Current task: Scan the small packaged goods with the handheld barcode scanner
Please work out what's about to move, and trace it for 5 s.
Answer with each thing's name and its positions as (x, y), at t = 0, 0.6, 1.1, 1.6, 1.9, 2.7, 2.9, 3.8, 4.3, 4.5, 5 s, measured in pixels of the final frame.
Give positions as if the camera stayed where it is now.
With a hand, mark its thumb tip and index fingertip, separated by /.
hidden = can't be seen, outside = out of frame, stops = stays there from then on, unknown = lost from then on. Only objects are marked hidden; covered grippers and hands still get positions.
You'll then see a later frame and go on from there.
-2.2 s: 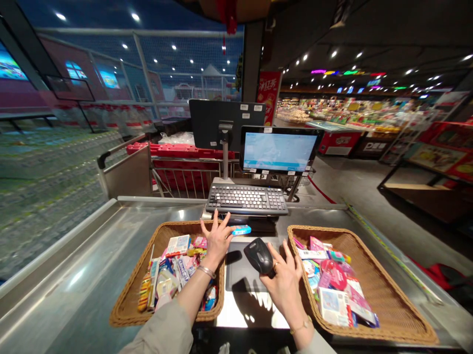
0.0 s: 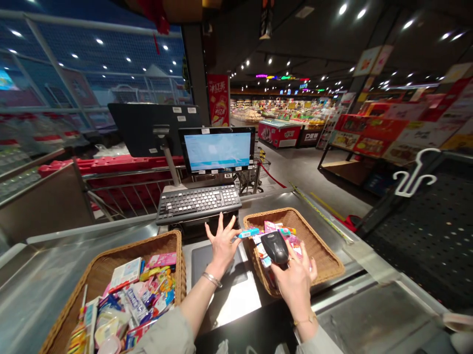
black handheld barcode scanner: (275, 248) (289, 247) (296, 243) (292, 239) (280, 237) (235, 248) (227, 250) (216, 249) stops
slim blue candy pack: (248, 233) (259, 236) (263, 232) (265, 239) stops
left hand: (241, 236)/(242, 233) (252, 238)/(253, 235) (257, 234)/(258, 230) (253, 230)/(253, 221) (245, 231)/(244, 221) (194, 251)/(192, 240) (179, 257)/(177, 246) (158, 268)/(155, 257) (164, 268)/(161, 263) (166, 268)/(160, 269) (152, 274)/(159, 280)
right hand: (273, 257)/(282, 243) (289, 258)/(294, 248) (295, 253)/(300, 246) (291, 248)/(295, 241) (280, 246)/(285, 237) (236, 258)/(238, 249) (228, 261)/(231, 252) (216, 259)/(220, 253) stops

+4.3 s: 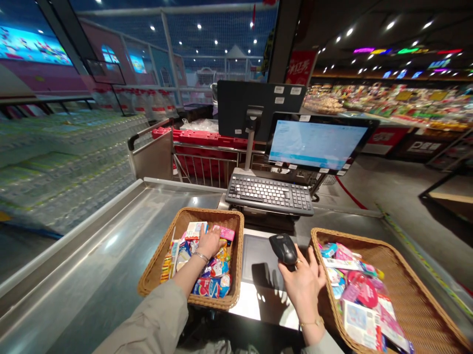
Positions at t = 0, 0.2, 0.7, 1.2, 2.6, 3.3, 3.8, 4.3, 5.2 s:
black handheld barcode scanner: (284, 249) (283, 248) (282, 248) (281, 249) (283, 253) (291, 257) (293, 260) (294, 261) (309, 267)
flat pink packet: (225, 233) (226, 234) (226, 235) (213, 237) (227, 232) (255, 229) (266, 234) (268, 233) (282, 234)
left hand: (225, 239)/(221, 233) (227, 239)/(221, 237) (215, 239)/(219, 246) (205, 246)/(209, 248) (214, 241)/(221, 227) (241, 237)/(248, 224) (249, 240)/(259, 228) (252, 239)/(261, 227) (266, 239)/(276, 228)
right hand: (283, 260)/(287, 253) (283, 260)/(287, 253) (282, 260)/(286, 255) (281, 260)/(283, 254) (283, 266)/(286, 258) (294, 273)/(296, 261) (296, 276)/(296, 266) (297, 278)/(297, 267) (312, 285)/(312, 273)

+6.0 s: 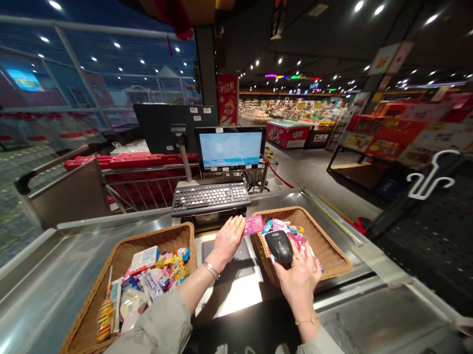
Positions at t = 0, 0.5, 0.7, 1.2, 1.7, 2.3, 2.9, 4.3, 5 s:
black handheld barcode scanner: (279, 247) (299, 249) (307, 249) (319, 252) (314, 248) (273, 236) (238, 239) (223, 238) (229, 240)
flat pink packet: (253, 225) (266, 226) (269, 227) (276, 226) (274, 230) stops
left hand: (241, 232)/(246, 221) (253, 232)/(259, 221) (257, 232)/(264, 221) (264, 231)/(273, 219) (267, 233)/(266, 216) (221, 246)/(219, 228) (172, 263)/(165, 245) (142, 278)/(147, 252) (145, 281)/(147, 257)
right hand: (278, 256)/(286, 245) (298, 258)/(306, 249) (305, 259)/(312, 251) (317, 260)/(324, 255) (311, 257)/(316, 253) (271, 245)/(276, 239) (238, 248)/(243, 243) (221, 248)/(228, 243) (226, 250)/(233, 243)

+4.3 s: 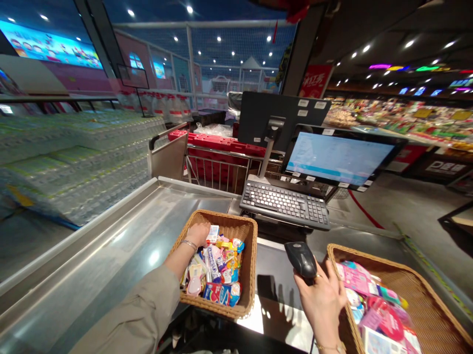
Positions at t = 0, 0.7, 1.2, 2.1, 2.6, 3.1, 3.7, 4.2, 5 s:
black handheld barcode scanner: (301, 260) (308, 266) (310, 267) (310, 268) (312, 270) (312, 274) (316, 280) (323, 283) (385, 311)
white box with red edge: (211, 233) (211, 232) (211, 236) (226, 234) (244, 233) (265, 233) (280, 235) (287, 236) (313, 245)
left hand: (205, 247)/(212, 226) (207, 252)/(211, 230) (205, 254)/(210, 231) (223, 249)/(226, 224) unknown
right hand: (300, 271)/(303, 267) (306, 278)/(311, 271) (311, 279)/(315, 270) (310, 282)/(313, 274) (314, 286)/(314, 277) (315, 291)/(314, 280) (320, 298)/(319, 290) (328, 304)/(325, 288) (382, 325)/(391, 315)

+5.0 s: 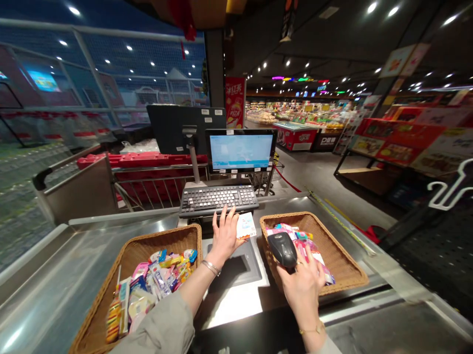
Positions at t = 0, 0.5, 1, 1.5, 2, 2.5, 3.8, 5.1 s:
black handheld barcode scanner: (282, 250) (298, 251) (322, 255) (344, 263) (352, 267) (316, 250) (239, 244) (235, 242)
white box with red edge: (245, 226) (257, 227) (272, 231) (287, 238) (319, 260) stops
left hand: (246, 239)/(240, 215) (259, 238)/(254, 215) (276, 241)/(272, 218) (288, 250)/(291, 224) (303, 246)/(305, 226) (276, 238)/(269, 217) (173, 268)/(169, 254) (163, 256)/(152, 258)
right hand: (280, 260)/(287, 251) (296, 262)/(304, 252) (317, 264)/(323, 259) (340, 270)/(344, 270) (348, 276)/(351, 276) (313, 260)/(319, 256) (239, 255)/(243, 248) (234, 252)/(239, 248)

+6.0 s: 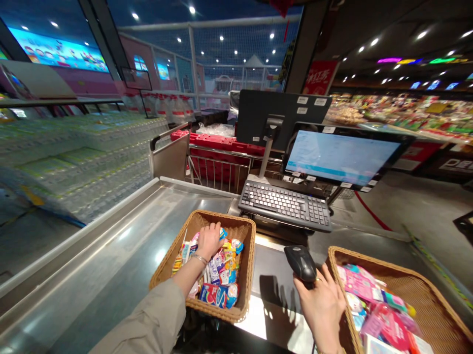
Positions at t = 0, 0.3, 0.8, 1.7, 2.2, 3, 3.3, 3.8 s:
black handheld barcode scanner: (301, 264) (298, 264) (301, 270) (300, 272) (300, 274) (286, 274) (291, 276) (297, 279)
blue and white egg-shaped candy: (222, 233) (220, 245) (221, 245) (240, 250) (246, 251) (256, 249) (263, 249) (273, 249)
left hand: (223, 239)/(220, 225) (219, 254)/(221, 240) (216, 249)/(222, 243) (234, 257)/(241, 235) (237, 257)/(249, 238) (247, 253)/(259, 235) (255, 253)/(266, 235) (264, 254)/(275, 236)
right hand: (300, 277)/(305, 272) (298, 278)/(302, 271) (301, 286)/(304, 277) (301, 290)/(303, 280) (300, 291)/(303, 281) (290, 294)/(289, 282) (297, 298)/(292, 283) (304, 303)/(300, 285)

